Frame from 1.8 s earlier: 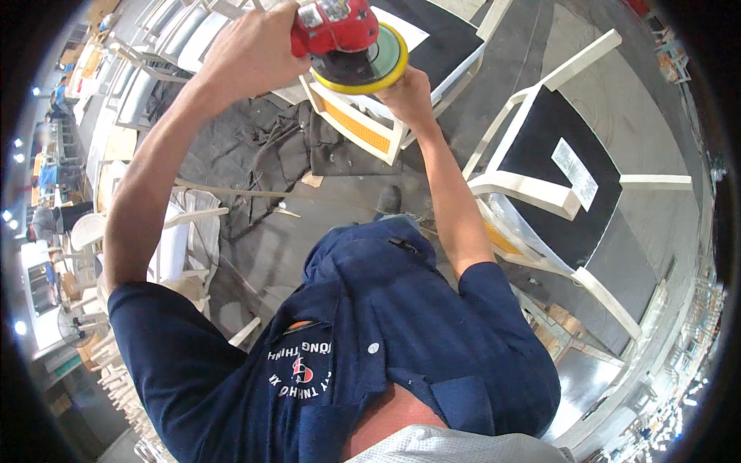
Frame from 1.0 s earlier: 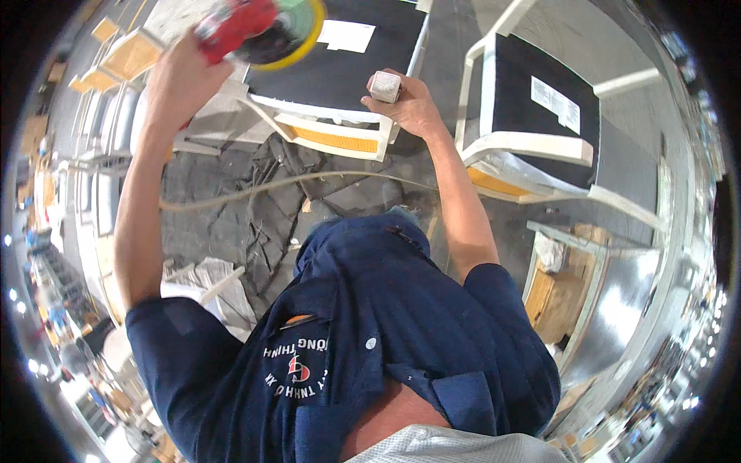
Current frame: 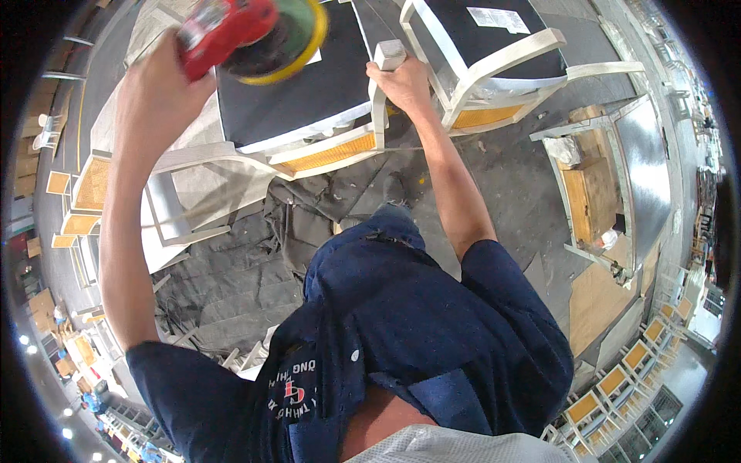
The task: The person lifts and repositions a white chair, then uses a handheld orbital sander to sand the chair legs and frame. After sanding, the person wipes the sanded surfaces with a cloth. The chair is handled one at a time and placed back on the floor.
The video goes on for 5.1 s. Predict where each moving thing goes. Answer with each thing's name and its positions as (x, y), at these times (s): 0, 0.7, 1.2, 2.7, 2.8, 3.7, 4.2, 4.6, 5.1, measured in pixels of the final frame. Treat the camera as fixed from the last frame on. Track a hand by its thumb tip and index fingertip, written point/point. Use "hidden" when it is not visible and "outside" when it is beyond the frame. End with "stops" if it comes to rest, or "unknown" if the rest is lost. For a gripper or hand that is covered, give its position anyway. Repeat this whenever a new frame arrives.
red orbital sander with yellow pad: (249, 37) (359, 1) outside (109, 168) (107, 167) (102, 157) (107, 55) (134, 8) (141, 8)
left hand: (203, 70)/(188, 35) (314, 8)/outside outside (99, 193)/(89, 184) (98, 192)/(88, 181) (91, 182)/(84, 173) (93, 76)/(87, 74) (122, 21)/(115, 24) (127, 20)/(121, 24)
right hand: (371, 69)/(381, 57) (367, 70)/(375, 60) (369, 69)/(378, 59) (169, 171)/(171, 160) (167, 172)/(168, 158) (171, 173)/(173, 151) (191, 53)/(200, 38) (163, 27)/(170, 21) (167, 29)/(174, 23)

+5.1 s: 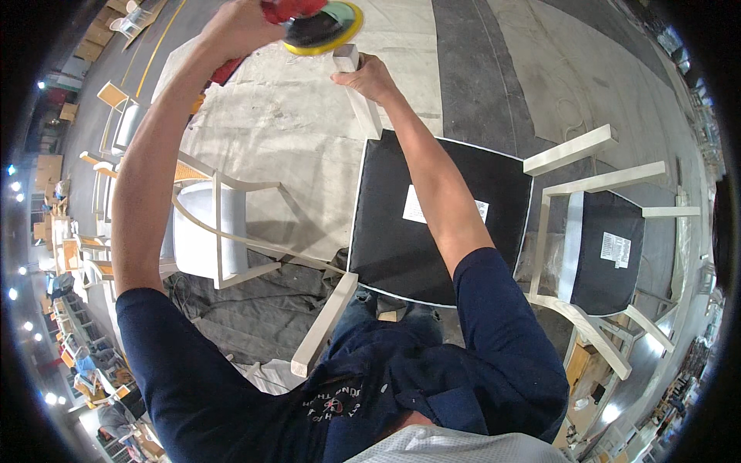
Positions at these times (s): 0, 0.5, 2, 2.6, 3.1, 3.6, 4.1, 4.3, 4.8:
red orbital sander with yellow pad: (310, 20) (319, 32) (335, 10) (601, 113) (604, 97) (609, 101) (615, 100) (615, 111) (615, 101)
left hand: (278, 29)/(262, 24) (284, 39)/(269, 28) outside (602, 85)/(592, 61) (610, 80)/(598, 56) (610, 78)/(599, 55) (612, 74)/(609, 53) (609, 87)/(608, 64) (614, 75)/(610, 52)
right hand: (332, 81)/(341, 70) (325, 82)/(334, 66) (375, 104)/(386, 83) (572, 136)/(589, 129) (573, 125)/(579, 119) stops

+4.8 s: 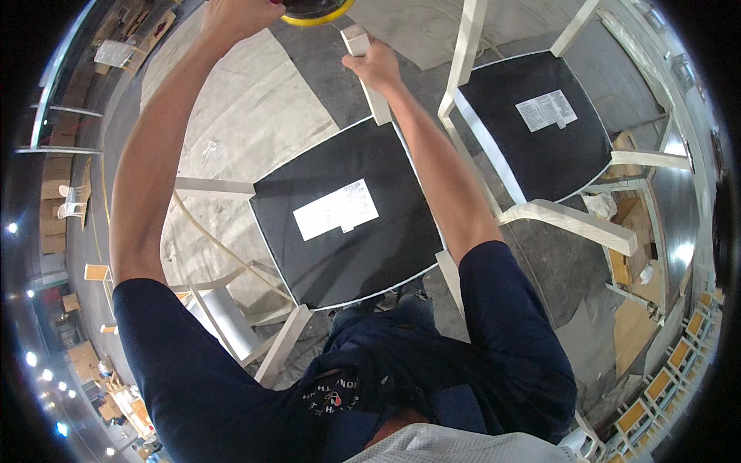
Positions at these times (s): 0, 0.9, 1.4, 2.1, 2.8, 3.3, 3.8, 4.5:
red orbital sander with yellow pad: (315, 9) (147, 456) outside (621, 461) hidden hidden hidden (690, 242)
beige air hose: (222, 250) (222, 250) (375, 415) (569, 333) (606, 294) (616, 202) (609, 134) (609, 134)
left hand: (275, 2)/outside (148, 429)/(137, 421) outside unknown
right hand: (344, 61)/(356, 44) (475, 219)/(468, 215) (410, 429)/(399, 418) (638, 317)/(636, 316) (699, 177)/(695, 172) unknown

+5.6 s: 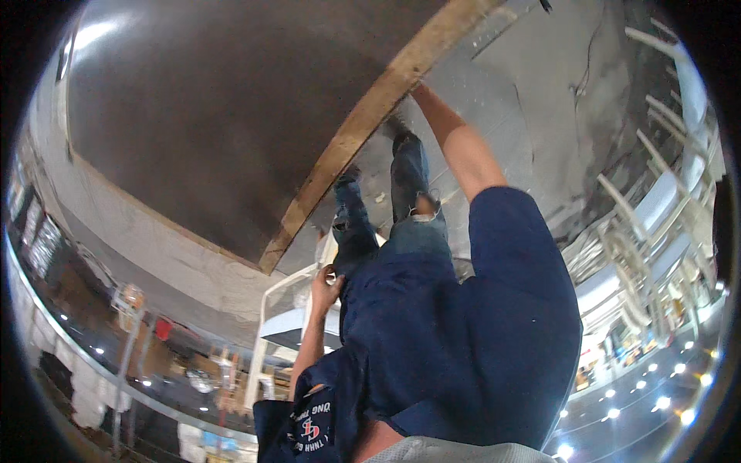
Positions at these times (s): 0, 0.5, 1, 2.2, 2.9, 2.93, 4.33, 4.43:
metal scraper with white tip: hidden hidden (267, 148) (202, 238) (253, 418) (259, 418) (630, 419) (618, 437)
left hand: (342, 277)/(333, 267) (289, 231)/(291, 229) (281, 162)/(281, 160) (212, 229)/(213, 223) (251, 399)/(239, 379) (252, 399)/(239, 381) (593, 410)/(602, 380) (584, 415)/(598, 392)
right hand: (385, 76)/(388, 63) (327, 245)/(327, 238) (144, 199)/(131, 190) (141, 199)/(132, 198) (236, 385)/(251, 379) (242, 391)/(255, 382) (672, 388)/(673, 387) (677, 390)/(672, 398)

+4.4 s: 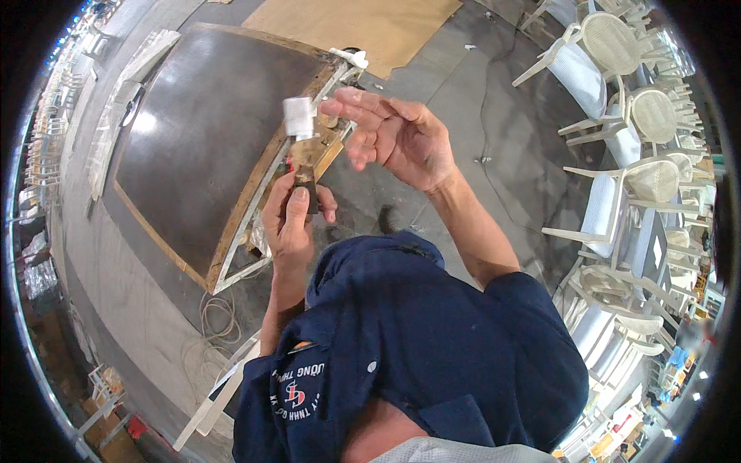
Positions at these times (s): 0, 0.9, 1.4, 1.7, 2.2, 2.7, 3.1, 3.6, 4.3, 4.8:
metal scraper with white tip: (303, 148) (311, 213) (328, 203) (311, 152) (318, 142) (318, 142) (318, 142) hidden hidden hidden
white cloth-wrapped bottle: (351, 57) (351, 57) (351, 57) (351, 57) (351, 57) (358, 56) (354, 59) (278, 83) (293, 459) outside
left hand: (299, 190)/(317, 180) (302, 227)/(310, 229) (326, 216)/(325, 223) (311, 169)/(308, 172) (358, 187)/(355, 188) (354, 60)/(356, 48) (351, 63)/(352, 54) (276, 83)/(281, 86) (290, 454)/(288, 447) (198, 454)/(204, 457)
right hand: (393, 96)/(336, 93) (360, 151)/(365, 171) (431, 258)/(432, 263) (462, 281)/(461, 286) (474, 228)/(472, 232) (482, 206)/(478, 211) (470, 183)/(468, 190) (467, 146)/(469, 152) (282, 280)/(285, 276) (206, 416)/(196, 407)

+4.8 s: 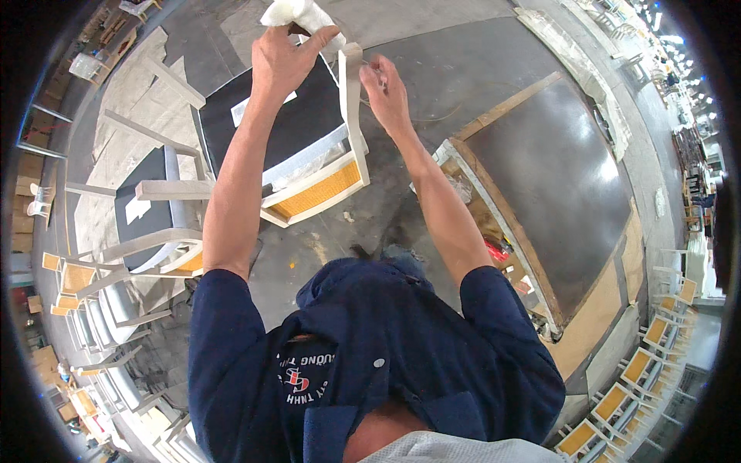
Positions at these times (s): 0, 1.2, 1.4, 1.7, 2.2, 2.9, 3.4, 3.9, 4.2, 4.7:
white cloth-wrapped bottle: (301, 16) (322, 22) (325, 25) (308, 22) (308, 26) (117, 226) (112, 199) (115, 192) (87, 192) hidden
left hand: (336, 32)/(309, 29) (359, 41)/(343, 27) (360, 37)/(343, 24) (352, 35)/(336, 25) (357, 34)/(339, 26) (142, 205)/(142, 212) (130, 193)/(122, 196) (129, 182)/(119, 187) (106, 171)/(98, 184) (129, 60)/(119, 64)
right hand: (362, 74)/(372, 62) (349, 71)/(347, 57) (348, 71)/(346, 59) (348, 70)/(346, 57) (350, 72)/(347, 59) (321, 169)/(323, 164) (173, 205)/(169, 169) (164, 206)/(164, 187) (182, 198)/(173, 187) (289, 159)/(288, 157)

